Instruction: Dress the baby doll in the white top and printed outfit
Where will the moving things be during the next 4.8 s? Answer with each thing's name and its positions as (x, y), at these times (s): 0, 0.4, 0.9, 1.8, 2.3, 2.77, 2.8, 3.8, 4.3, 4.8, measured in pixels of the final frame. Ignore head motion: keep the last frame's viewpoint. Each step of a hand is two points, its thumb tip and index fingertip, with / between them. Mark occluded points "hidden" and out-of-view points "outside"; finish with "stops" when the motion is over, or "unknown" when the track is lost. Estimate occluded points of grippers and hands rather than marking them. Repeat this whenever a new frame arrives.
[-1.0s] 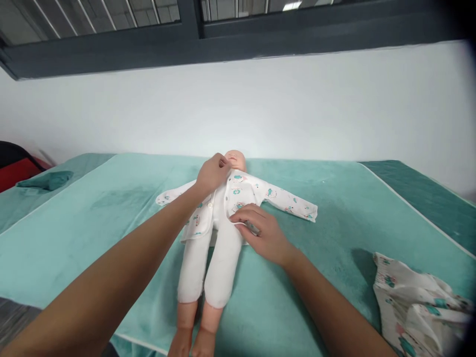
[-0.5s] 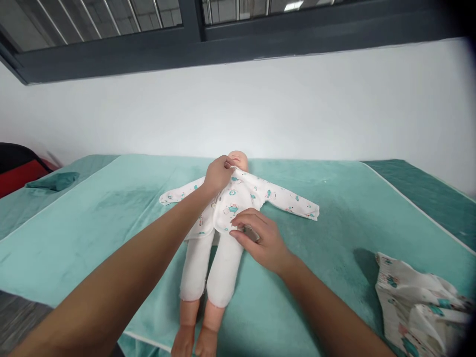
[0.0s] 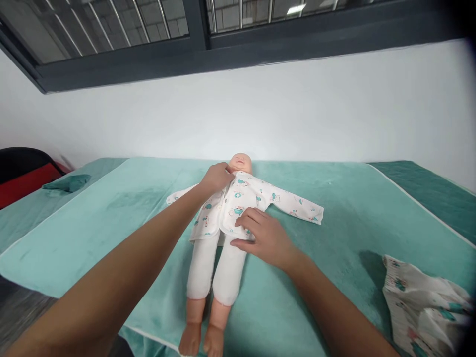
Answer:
baby doll: (227, 220) (227, 220) (227, 220) (227, 220) (227, 220) (227, 220) (227, 220) (239, 216) (233, 218) (231, 223)
white printed baby top: (231, 203) (233, 203) (232, 205) (239, 204) (233, 206) (239, 202) (239, 202) (239, 197) (236, 199) (233, 202)
left hand: (235, 178)/(231, 175) (243, 166)/(243, 164) (201, 223)/(200, 233) (166, 198)/(168, 193) (164, 201)/(169, 195) (165, 199)/(167, 196) (165, 199)/(167, 196) (167, 197)/(169, 197) (168, 197)/(170, 197) (182, 232)/(184, 223)
right hand: (234, 239)/(237, 229) (242, 237)/(245, 241) (262, 206)/(269, 223) (268, 217)/(271, 226) (254, 239)/(257, 248) (275, 213)/(274, 211) (274, 211)/(271, 208) (260, 188)/(253, 185) (260, 207)/(253, 207) (258, 243)/(262, 230)

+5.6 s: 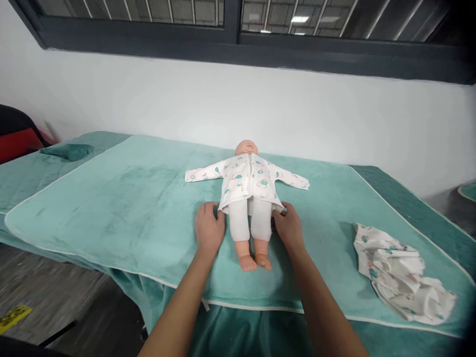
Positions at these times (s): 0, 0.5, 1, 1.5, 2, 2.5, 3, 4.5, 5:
left hand: (218, 210)/(219, 206) (235, 199)/(239, 191) (221, 188)/(221, 195) (230, 192)/(230, 184) (214, 186)/(211, 182) (230, 192)/(230, 179) (231, 192)/(230, 181) (228, 192)/(228, 183) (226, 196)/(227, 183)
right hand: (274, 212)/(276, 204) (266, 193)/(262, 191) (277, 189)/(277, 191) (280, 190)/(284, 184) (273, 194)/(272, 182) (272, 192)/(271, 181) (266, 193)/(270, 178) (271, 191)/(272, 182) (272, 192)/(272, 183)

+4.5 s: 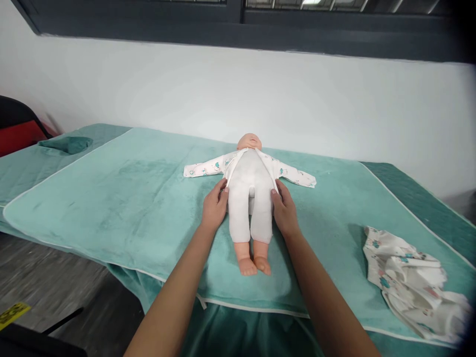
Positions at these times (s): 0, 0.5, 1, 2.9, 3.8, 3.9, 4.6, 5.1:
white printed baby pants: (411, 281) (411, 281) (411, 281) (419, 297) (286, 338) (283, 320) (264, 277) (261, 251)
left hand: (227, 189)/(227, 179) (226, 193)/(227, 180) (225, 193)/(226, 180) (255, 260)/(271, 252) (291, 228)/(264, 236) (267, 191)/(242, 211) (296, 202)/(282, 202) (262, 182)/(268, 173)
right hand: (274, 190)/(276, 180) (274, 190)/(275, 180) (274, 190)/(274, 180) (415, 284)/(374, 264) (356, 242)/(344, 229) (330, 239)/(325, 226) (298, 174)/(269, 195) (278, 218)/(259, 214)

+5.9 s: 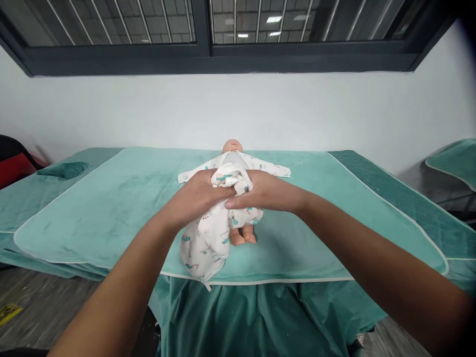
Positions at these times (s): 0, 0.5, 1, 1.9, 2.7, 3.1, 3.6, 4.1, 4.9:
white printed baby pants: (219, 218) (230, 222) (233, 243) (245, 235) (237, 215) (235, 205) (239, 202) stops
left hand: (238, 191)/(236, 191) (234, 192)/(238, 177) (248, 221)/(250, 217) (258, 225)/(259, 216) (243, 191)/(239, 192) (237, 177)/(236, 184) (240, 179)/(234, 180) (237, 188)/(238, 189) (236, 184)/(238, 184)
right hand: (230, 203)/(221, 189) (245, 183)/(229, 185) (248, 220)/(245, 221) (265, 211)/(269, 214) (259, 190)/(262, 192) (240, 181)/(241, 185) (246, 187)/(243, 189) (242, 182)/(240, 182) (243, 183)/(240, 181)

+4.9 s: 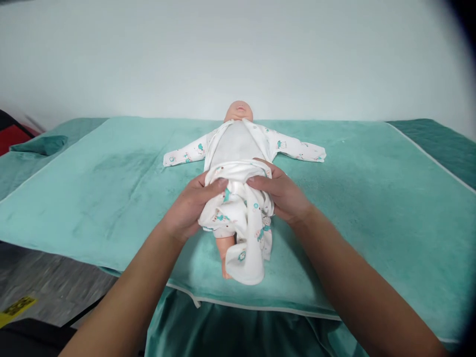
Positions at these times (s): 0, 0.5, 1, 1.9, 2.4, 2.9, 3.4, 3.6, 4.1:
white printed baby pants: (239, 215) (238, 217) (226, 223) (240, 270) (233, 256) (229, 225) (227, 221) stops
left hand: (230, 182)/(236, 180) (236, 203)/(239, 201) unknown
right hand: (243, 182)/(240, 175) (242, 190)/(239, 180) (226, 213)/(222, 210) (235, 233)/(237, 234) (225, 233)/(228, 231) (232, 214)/(234, 214) (232, 201)/(233, 203) stops

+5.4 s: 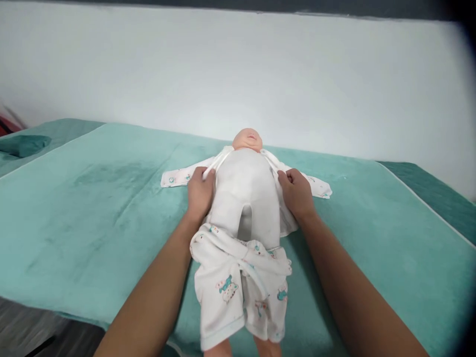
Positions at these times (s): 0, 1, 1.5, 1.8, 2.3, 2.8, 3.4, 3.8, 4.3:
white printed baby top: (245, 177) (256, 188) stops
white printed baby pants: (240, 281) (242, 281) (246, 282) (250, 255) (247, 243) stops
left hand: (212, 169)/(213, 171) (217, 243)/(217, 241) (213, 270)/(215, 271) (220, 214)/(216, 218) (222, 191)/(215, 198) (220, 188)/(219, 193) (221, 210)/(223, 202) (224, 204)/(227, 195) (220, 191)/(218, 194)
right hand: (282, 172)/(285, 182) (279, 266)/(284, 263) (288, 288)/(300, 281) (295, 223)/(302, 232) (285, 203)/(284, 209) (279, 191)/(279, 199) (279, 209)/(281, 204) (273, 203)/(271, 189) (272, 195)/(272, 187)

